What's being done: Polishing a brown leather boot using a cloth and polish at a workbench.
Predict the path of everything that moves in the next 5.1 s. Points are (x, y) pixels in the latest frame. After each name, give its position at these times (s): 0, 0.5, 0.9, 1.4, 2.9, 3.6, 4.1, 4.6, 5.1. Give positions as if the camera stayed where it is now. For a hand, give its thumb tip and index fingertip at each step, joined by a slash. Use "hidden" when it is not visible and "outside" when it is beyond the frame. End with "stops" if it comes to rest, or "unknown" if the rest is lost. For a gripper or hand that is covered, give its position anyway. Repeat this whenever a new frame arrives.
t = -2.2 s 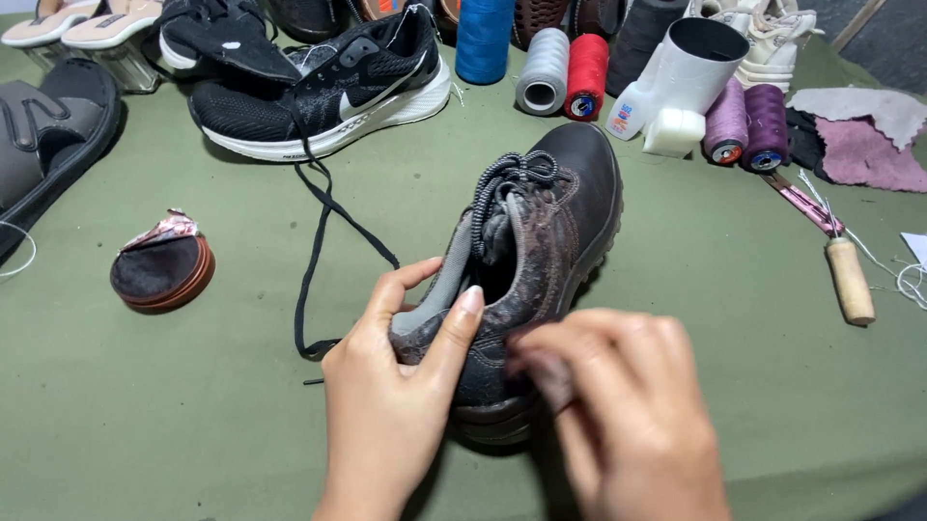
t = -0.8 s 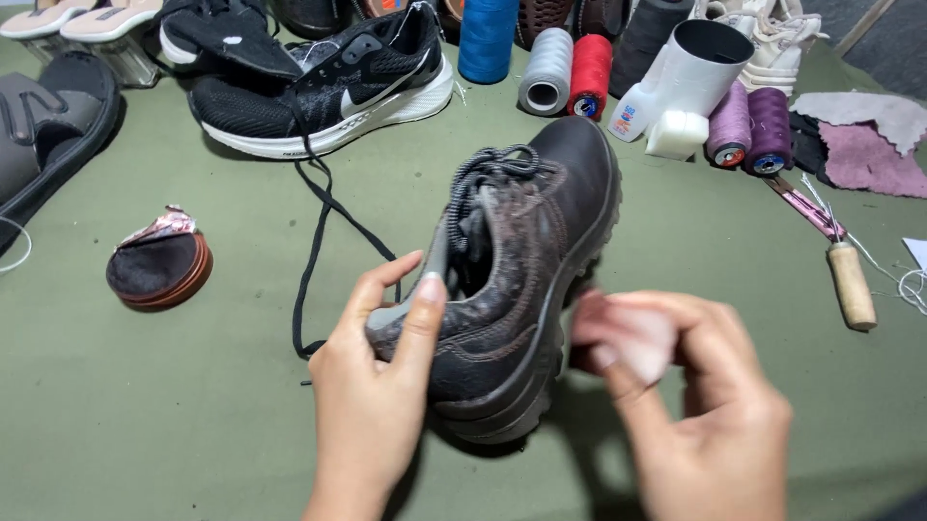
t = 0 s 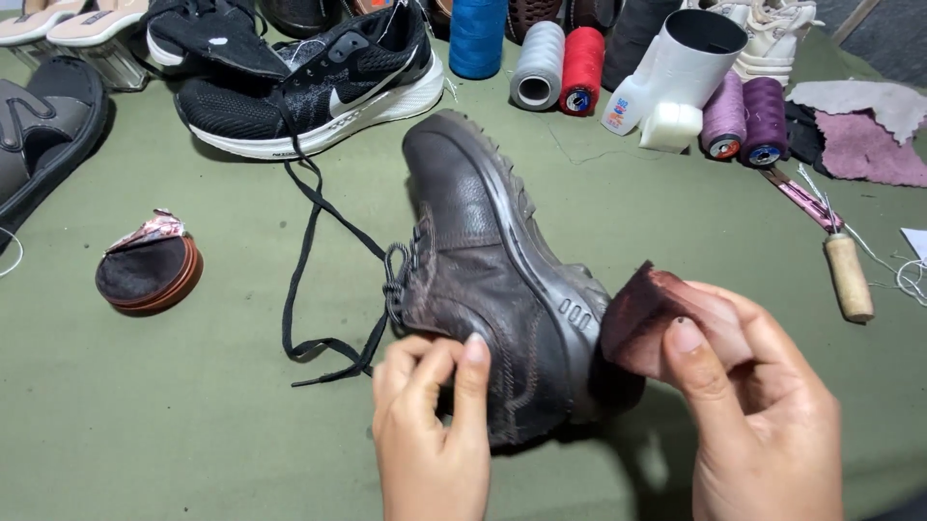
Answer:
brown leather boot: (492, 282) (557, 244) (520, 221) (505, 237) (496, 220) (494, 225) (495, 229) stops
polish-stained cloth: (659, 321) (706, 376) (619, 332) (602, 371) (555, 348) (550, 307) (613, 353) (561, 398) (570, 397)
left hand: (477, 350)/(480, 372) (610, 298)/(608, 284) (561, 291)/(555, 299) (485, 292)/(507, 308) (493, 293)/(498, 338) (494, 294)/(505, 336) (491, 294)/(513, 321) (500, 297)/(494, 343) (504, 295)/(484, 352)
right hand: (679, 328)/(669, 286) (688, 368)/(700, 352) (620, 329)/(614, 313) (582, 366)/(593, 356) (541, 353)/(545, 331) (534, 312)/(543, 294) (589, 372)/(615, 329) (552, 414)/(540, 378) (562, 402)/(550, 378)

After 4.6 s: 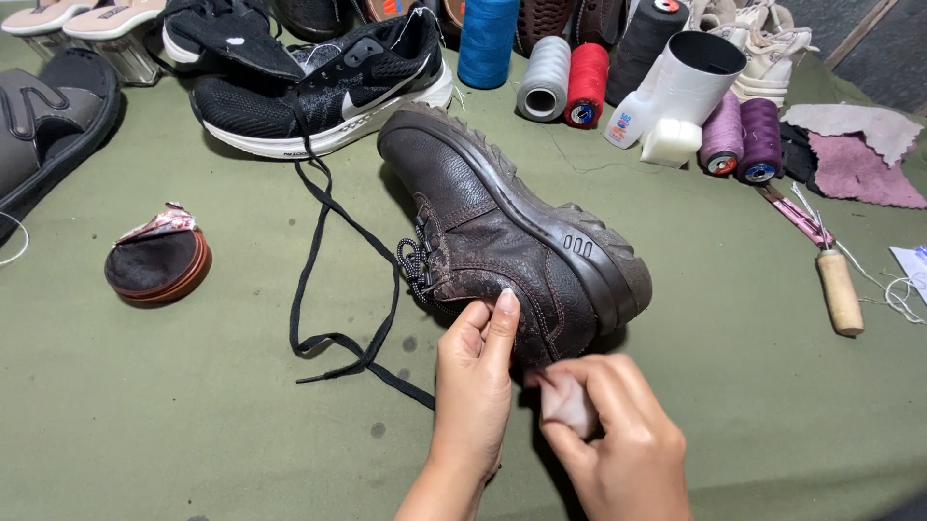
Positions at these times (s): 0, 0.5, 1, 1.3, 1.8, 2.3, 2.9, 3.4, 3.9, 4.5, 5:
polish-stained cloth: (565, 398) (573, 397) (579, 398) (562, 386) (569, 371) (572, 359) (567, 366) (562, 371) (551, 329) (557, 361) (696, 355)
left hand: (507, 298)/(501, 343) (511, 296)/(490, 351) (511, 297)/(490, 352) (513, 296)/(491, 351) (511, 298)/(498, 350) (512, 297)/(498, 349) (509, 298)/(500, 349) (474, 295)/(487, 351) (486, 291)/(498, 347) stops
right hand: (555, 414)/(545, 378) (566, 402)/(555, 378) (572, 398)/(559, 374) (558, 397)/(546, 363) (557, 374)/(556, 350) (559, 365)/(555, 337) (552, 367)/(557, 349) (548, 363)/(552, 349) (542, 321)/(543, 305) (548, 358)/(543, 335) (706, 356)/(710, 336)

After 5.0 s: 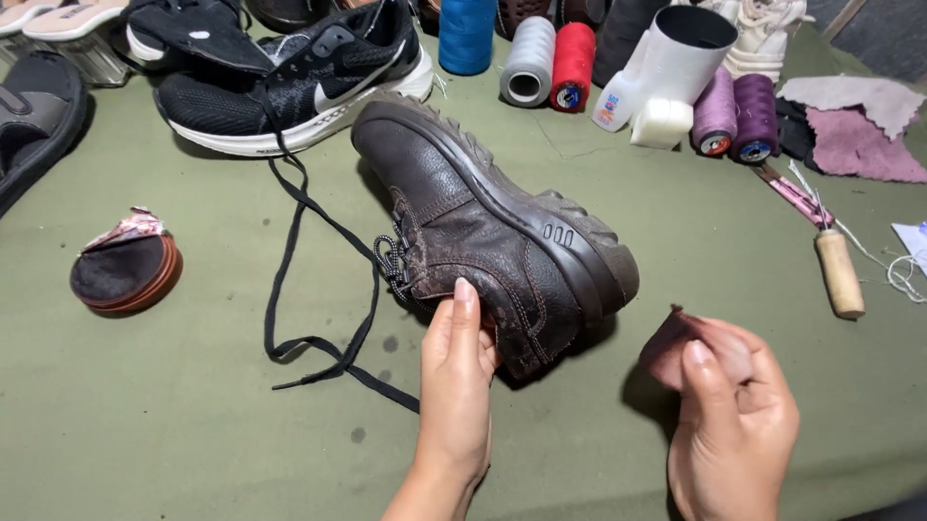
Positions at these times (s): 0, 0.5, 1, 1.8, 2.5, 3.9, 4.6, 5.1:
brown leather boot: (485, 232) (492, 238) (579, 344) (532, 326) (541, 360) (518, 310) (545, 289) (543, 299)
polish-stained cloth: (687, 347) (674, 348) (876, 345) (773, 319) (637, 396) (714, 260) (707, 246) (710, 249)
left hand: (463, 290)/(474, 331) (522, 298)/(487, 244) (516, 473)/(491, 410) (435, 403)/(346, 261) (441, 447)/(334, 309) (446, 394)/(310, 253) (456, 356)/(462, 295) (529, 316)/(495, 284)
right hand: (697, 349)/(701, 327) (682, 346)/(686, 324) (921, 363)/(882, 355) (756, 342)/(787, 289) (639, 389)/(618, 357) (729, 257)/(736, 261) (722, 244)/(715, 235) (728, 245)/(712, 241)

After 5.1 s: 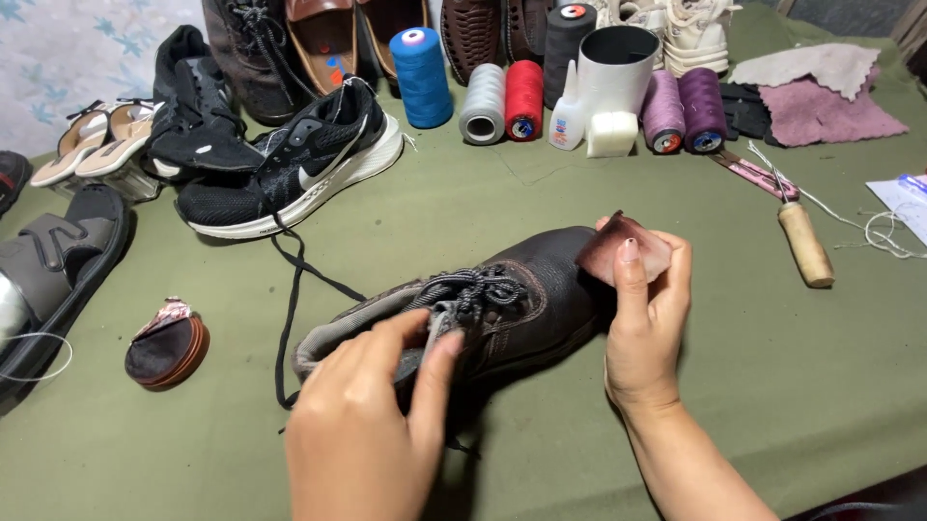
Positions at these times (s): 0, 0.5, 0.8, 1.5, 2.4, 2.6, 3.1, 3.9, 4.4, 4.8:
brown leather boot: (471, 321) (487, 313) (476, 322) (454, 322) (436, 333) stops
polish-stained cloth: (623, 250) (616, 253) (608, 258) (495, 330) (495, 335) (497, 317) (489, 347) (485, 349) (498, 335) (484, 356)
left hand: (448, 339)/(420, 317) (441, 284)/(421, 328) (454, 307)/(422, 327) (433, 298)/(398, 287) (427, 305)/(406, 273) (429, 304)/(408, 275) (427, 302)/(410, 274) (432, 302)/(415, 275) stops
right hand: (630, 246)/(629, 242) (622, 249)/(617, 238) (613, 253)/(609, 240) (478, 327)/(471, 308) (469, 350)/(478, 328) (470, 325)/(481, 307) (463, 352)/(473, 332) (460, 362)/(472, 338) (471, 338)/(482, 325) (458, 362)/(473, 351)

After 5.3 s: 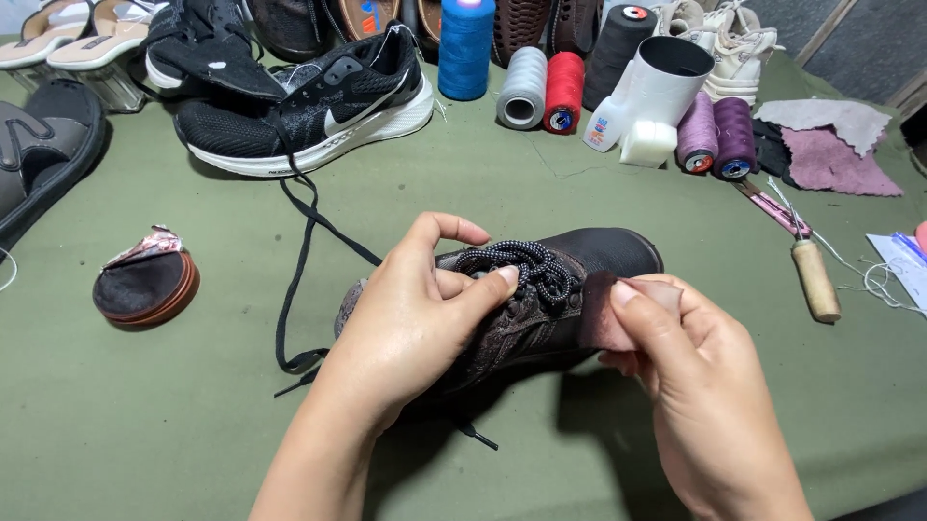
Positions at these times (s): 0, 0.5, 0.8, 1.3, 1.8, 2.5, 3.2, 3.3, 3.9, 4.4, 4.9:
brown leather boot: (504, 311) (506, 310) (503, 309) (497, 308) (493, 310) (487, 313) (484, 317) (483, 317) (489, 316) (504, 313) (522, 299)
polish-stained cloth: (620, 311) (557, 345) (572, 331) (535, 358) (541, 316) (558, 324) (537, 333) (546, 324) (564, 327) (695, 289) (694, 288)
left hand: (511, 272)/(484, 254) (514, 270)/(488, 251) (493, 241)/(493, 242) (462, 210)/(497, 232) (434, 193)/(490, 216) (436, 198)/(489, 216) (442, 205)/(493, 220) (439, 205)/(490, 220) (436, 202)/(488, 220) (451, 206)/(489, 220) (512, 280)/(472, 302)
right hand: (622, 292)/(609, 309) (548, 334)/(533, 319) (557, 320)/(545, 304) (513, 366)/(518, 334) (524, 333)/(525, 290) (555, 359)/(538, 305) (528, 358)/(525, 322) (539, 349)/(532, 311) (551, 350)/(546, 309) (707, 278)/(699, 277) (719, 281)/(689, 267)

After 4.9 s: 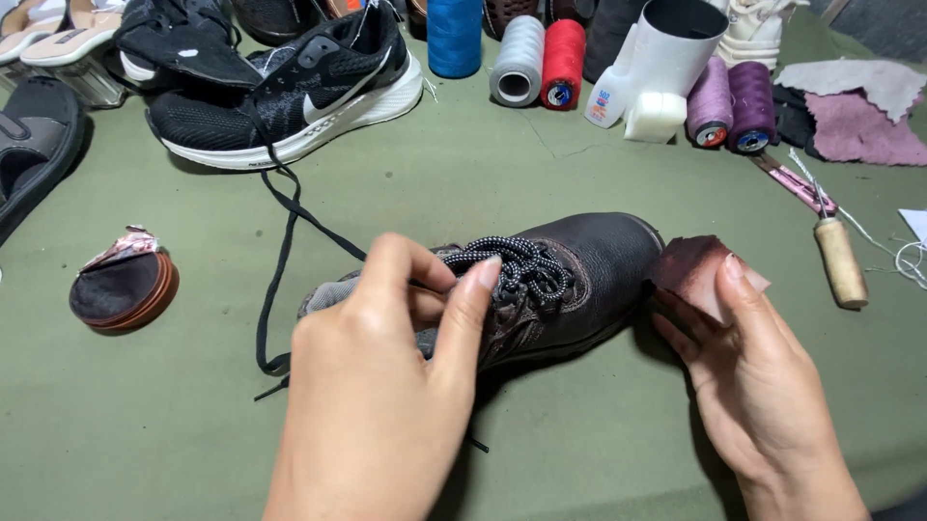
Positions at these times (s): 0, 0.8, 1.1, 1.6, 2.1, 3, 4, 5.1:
brown leather boot: (500, 297) (511, 292) (478, 204) (476, 259) (467, 274) (464, 278) (424, 153) (427, 202)
polish-stained cloth: (698, 276) (673, 286) (682, 266) (656, 291) (620, 328) (555, 360) (535, 192) (491, 217)
left hand: (488, 277)/(446, 301) (497, 238)/(446, 318) (461, 197)/(448, 226) (477, 345)/(444, 304) (484, 341)/(455, 351) (486, 351)/(461, 334) (468, 213)/(432, 203) (454, 280)/(449, 256)
right hand: (726, 268)/(694, 252) (703, 282)/(675, 269) (721, 261)/(674, 236) (689, 279)/(659, 275) (593, 342)/(634, 315) (532, 341)/(548, 345) (512, 187)/(544, 178) (461, 217)/(487, 200)

